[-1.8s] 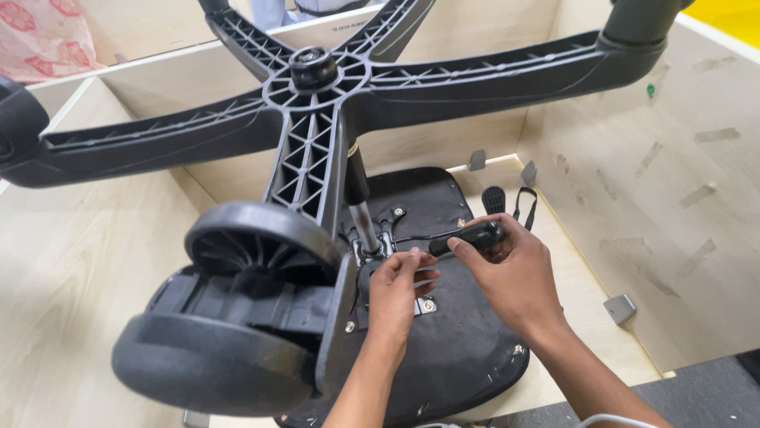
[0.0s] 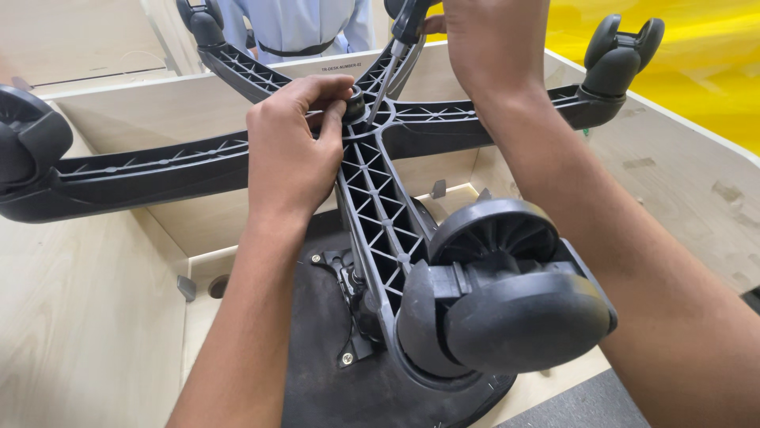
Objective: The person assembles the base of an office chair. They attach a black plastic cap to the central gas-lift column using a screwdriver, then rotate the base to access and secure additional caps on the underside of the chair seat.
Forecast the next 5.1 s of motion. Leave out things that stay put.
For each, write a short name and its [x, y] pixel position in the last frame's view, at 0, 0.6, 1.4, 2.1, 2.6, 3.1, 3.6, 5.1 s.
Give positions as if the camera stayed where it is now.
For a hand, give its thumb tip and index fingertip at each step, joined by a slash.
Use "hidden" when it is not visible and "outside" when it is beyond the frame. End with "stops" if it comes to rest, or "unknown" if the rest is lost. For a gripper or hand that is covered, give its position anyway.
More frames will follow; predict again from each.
black-handled screwdriver: [399, 48] [385, 193] [373, 324] [278, 326] [274, 338] [276, 336] [290, 387] outside
black five-arm chair base with casters: [353, 121] [349, 144] stops
left hand: [339, 98]/[353, 73] [355, 292]/[351, 284] [268, 367]/[264, 356] [277, 367]/[277, 362] [279, 370]/[278, 362] [269, 374]/[278, 361] [291, 406]/[293, 395] [282, 409]/[309, 409]
right hand: outside [577, 287]/[570, 282] [363, 334]/[379, 304] [277, 337]/[281, 303] [273, 351]/[270, 316] [273, 351]/[271, 315] [272, 411]/[253, 360] outside/[245, 417]

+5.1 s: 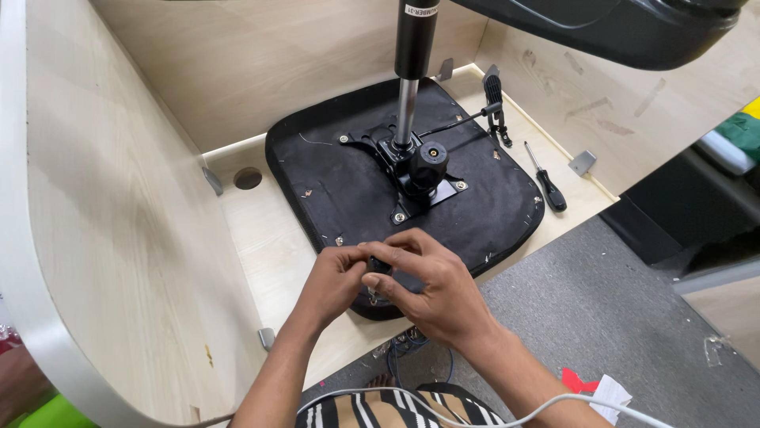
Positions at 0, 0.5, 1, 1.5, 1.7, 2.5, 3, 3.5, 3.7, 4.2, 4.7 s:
black-handled screwdriver: [376, 266] [371, 273] [389, 263] [389, 258] [384, 262] [385, 270] [386, 267] [384, 265] [389, 251] [391, 254] [385, 256]
left hand: [366, 263]/[387, 262] [352, 239]/[391, 232] [382, 266]/[400, 239] [394, 281]/[391, 238] [387, 282]/[384, 246] [397, 286]/[389, 250] [387, 282]/[383, 250] [389, 275]/[387, 245] [392, 272]/[393, 235] stops
right hand: [367, 283]/[364, 246] [373, 281]/[366, 250] [405, 261]/[398, 237] [394, 265]/[391, 229] [384, 269]/[382, 239] [383, 277]/[383, 245] [374, 271]/[383, 241] [375, 268]/[387, 243] [390, 259]/[395, 233] [393, 258]/[394, 228] [389, 263]/[391, 231]

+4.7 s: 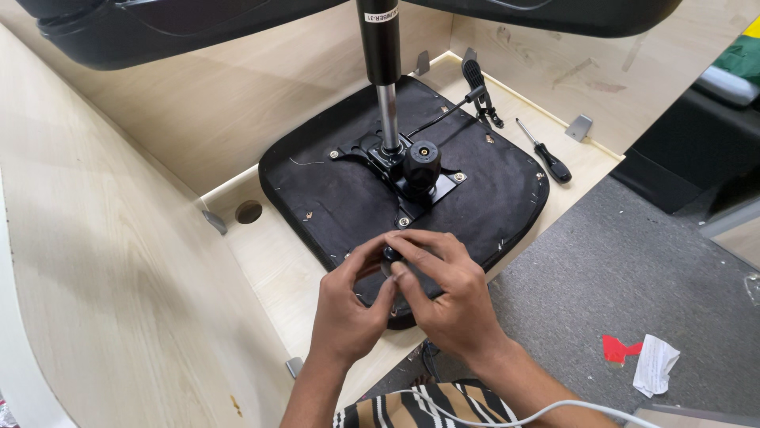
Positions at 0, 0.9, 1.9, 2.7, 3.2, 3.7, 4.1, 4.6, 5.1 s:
black-handled screwdriver: [389, 263] [380, 265] [400, 259] [396, 268] [393, 271] [388, 273] [402, 273] [396, 268] [378, 271]
left hand: [400, 278]/[393, 237] [398, 275]/[392, 232] [404, 277]/[398, 244] [405, 281]/[395, 242] [403, 284]/[399, 257] [401, 286]/[387, 242] [403, 287]/[395, 249] stops
right hand: [395, 269]/[390, 237] [407, 270]/[395, 244] [405, 262]/[395, 225] [397, 271]/[388, 244] [384, 278]/[377, 250] [387, 279]/[379, 250] [390, 274]/[395, 252] [397, 277]/[385, 245] [386, 281]/[376, 248]

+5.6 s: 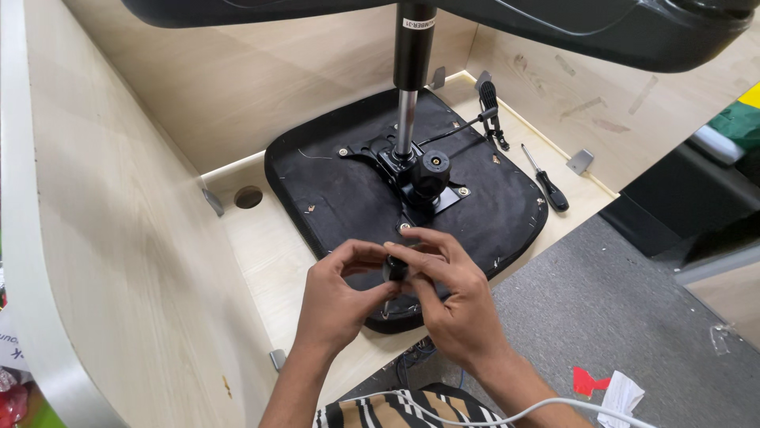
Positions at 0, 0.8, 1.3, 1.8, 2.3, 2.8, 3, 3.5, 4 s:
black-handled screwdriver: [394, 272] [395, 268] [394, 268] [390, 268] [386, 267] [399, 264] [411, 264] stops
left hand: [401, 283]/[391, 253] [399, 279]/[395, 244] [402, 280]/[395, 252] [402, 278]/[391, 243] [399, 282]/[392, 234] [408, 280]/[401, 240] [411, 285]/[407, 249] stops
right hand: [408, 271]/[392, 243] [410, 269]/[391, 238] [402, 265]/[386, 240] [384, 272]/[378, 242] [384, 270]/[378, 243] [393, 263]/[393, 240] [404, 262]/[401, 235] stops

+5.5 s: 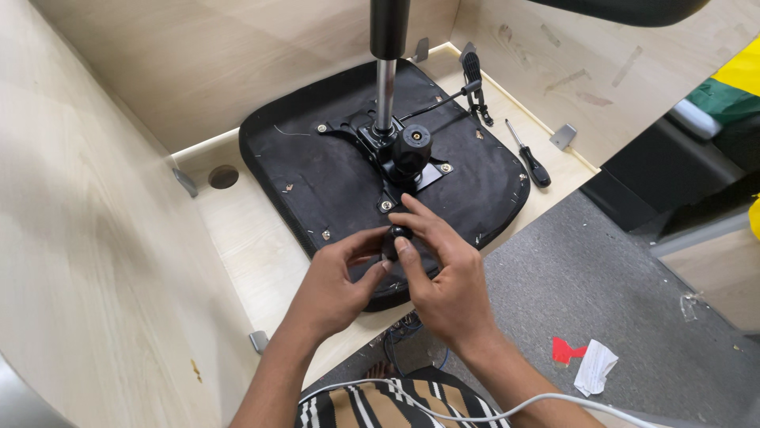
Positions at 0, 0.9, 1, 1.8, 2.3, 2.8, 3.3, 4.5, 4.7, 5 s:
black-handled screwdriver: [395, 244] [369, 241] [366, 240] [353, 243] [374, 248] [376, 256] [373, 249] [369, 255] [374, 269] [365, 261]
left hand: [393, 267]/[392, 228] [379, 256]/[374, 222] [375, 257]/[373, 228] [378, 252]/[378, 224] [380, 267]/[373, 239] [380, 269]/[376, 241] [381, 259]/[373, 230] [372, 272]/[365, 234] [381, 278]/[370, 243] [372, 276]/[363, 238]
right hand: [397, 243]/[392, 218] [369, 248]/[369, 215] [357, 252]/[363, 216] [373, 245]/[369, 224] [369, 254]/[367, 219] [369, 258]/[369, 230] [366, 250]/[367, 222] [374, 264]/[361, 233] [369, 271]/[363, 238] [359, 272]/[351, 238]

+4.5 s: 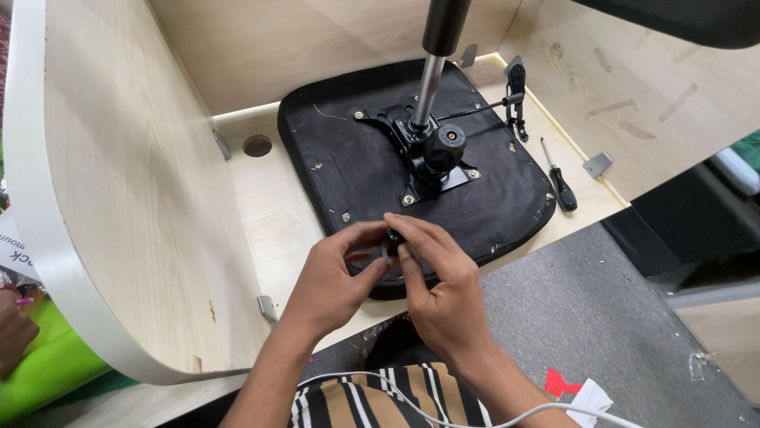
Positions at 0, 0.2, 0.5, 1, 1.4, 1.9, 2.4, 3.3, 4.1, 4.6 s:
black-handled screwdriver: [392, 245] [394, 259] [387, 250] [385, 245] [399, 235] [403, 230] [403, 233] [392, 247] [390, 256] [390, 257]
left hand: [391, 262]/[390, 226] [398, 269]/[393, 235] [390, 266]/[387, 229] [390, 263]/[386, 216] [410, 251]/[399, 210] [417, 246]/[409, 213] [410, 249]/[409, 217] [396, 260]/[389, 225] [404, 277]/[411, 227] [405, 268]/[380, 201]
right hand: [396, 252]/[390, 220] [390, 258]/[391, 227] [381, 258]/[380, 224] [384, 252]/[377, 218] [408, 240]/[398, 210] [402, 239]/[401, 205] [402, 244]/[406, 212] [402, 249]/[392, 220] [380, 252]/[388, 226] [397, 258]/[399, 216]

